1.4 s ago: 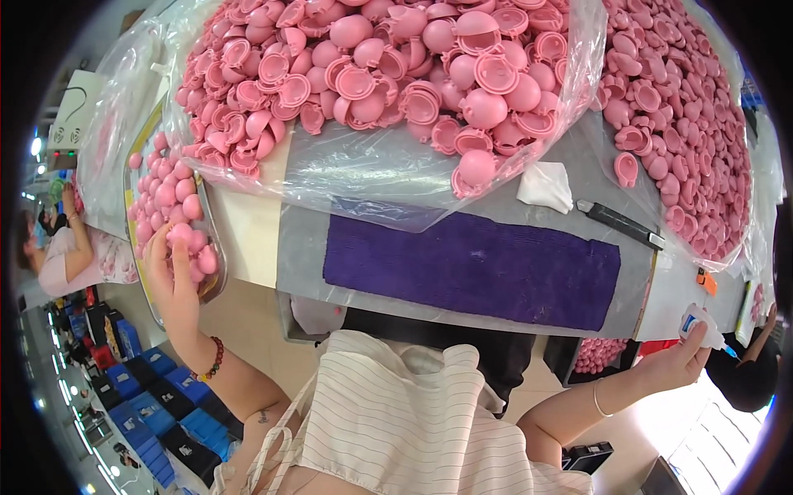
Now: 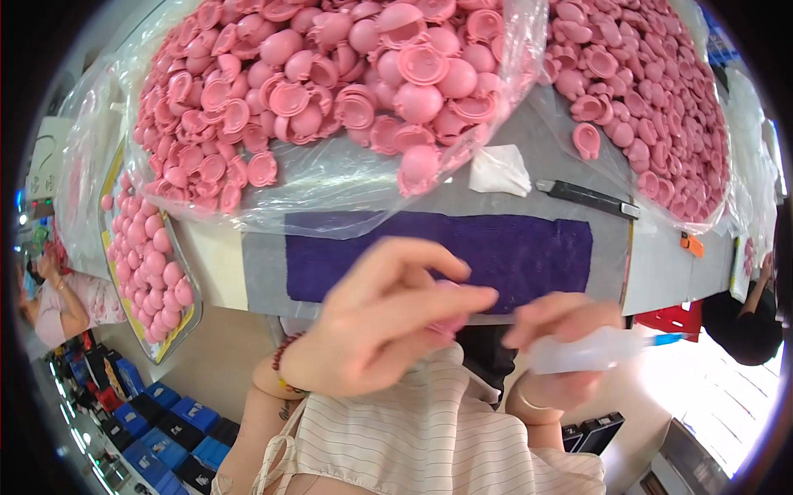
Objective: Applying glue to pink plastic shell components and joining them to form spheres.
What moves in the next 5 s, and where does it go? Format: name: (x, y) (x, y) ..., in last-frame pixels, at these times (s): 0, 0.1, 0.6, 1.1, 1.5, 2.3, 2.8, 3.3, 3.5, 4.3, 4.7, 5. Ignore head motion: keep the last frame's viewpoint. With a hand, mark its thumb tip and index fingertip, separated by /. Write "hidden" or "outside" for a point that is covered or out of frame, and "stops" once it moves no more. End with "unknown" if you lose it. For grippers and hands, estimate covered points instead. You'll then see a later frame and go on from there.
glue bottle with blue nozzle: (592, 350) (563, 351) (603, 325) (575, 393) (584, 391) (584, 385) (689, 268) stops
pink plastic half shell: (447, 314) (467, 326) (481, 321) (488, 322) (491, 326) (485, 320) (470, 339) (476, 327) (470, 332) (473, 316) stops
pink plastic half shell: (586, 140) (586, 140) (586, 140) (586, 140) (586, 140) (586, 140) (586, 140) (586, 140) (600, 145) (533, 282) (498, 320) (489, 313)
left hand: (439, 321)/(460, 284) (467, 335)/(493, 293) (475, 346)/(487, 269) (474, 351)/(478, 284) (477, 360)/(481, 292) (469, 344)/(476, 302) (449, 343)/(465, 295) (466, 372)/(466, 295) (457, 374)/(462, 297) (463, 357)/(459, 279) (471, 352)/(475, 292) (479, 359)/(482, 286)
right hand: (604, 377)/(571, 326) (564, 398)/(537, 329) (601, 361)/(614, 280) (566, 465)/(569, 345) (558, 456)/(572, 351) (555, 447)/(574, 342) (688, 267)/(702, 269) (628, 173)/(636, 152) (594, 148)/(595, 122) (542, 304)/(551, 268) (485, 341)/(519, 294) (475, 328)/(508, 303)

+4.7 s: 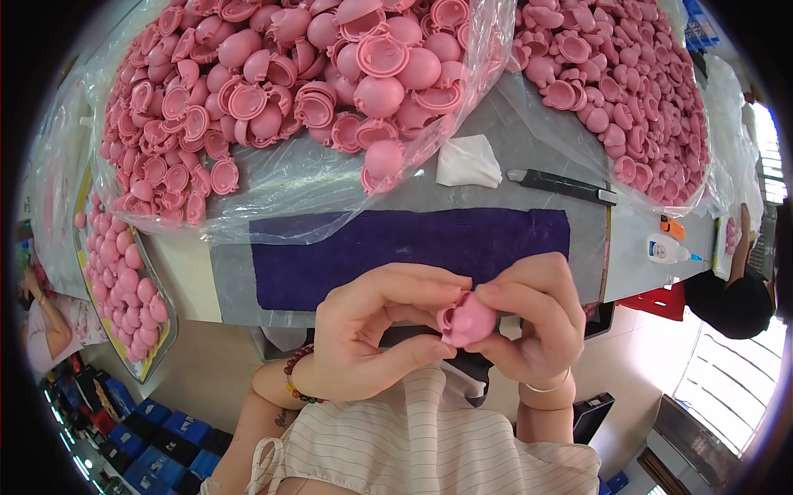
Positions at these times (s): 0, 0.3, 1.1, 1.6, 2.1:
glue bottle with blue nozzle: (667, 250) (667, 250) (673, 248) (612, 280) (635, 283)
pink plastic half shell: (451, 318) (450, 314) (401, 321) (314, 331) (128, 261)
pink plastic half shell: (472, 319) (462, 312) (408, 326) (322, 334) (130, 259)
left hand: (447, 354)/(445, 291) (456, 360)/(453, 285) (399, 369)/(422, 290) (301, 374)/(326, 294) (134, 273)/(117, 251)
right hand: (461, 341)/(492, 291) (450, 327)/(481, 301) (663, 242)/(671, 241) (602, 283)/(606, 239) (631, 285)/(630, 248)

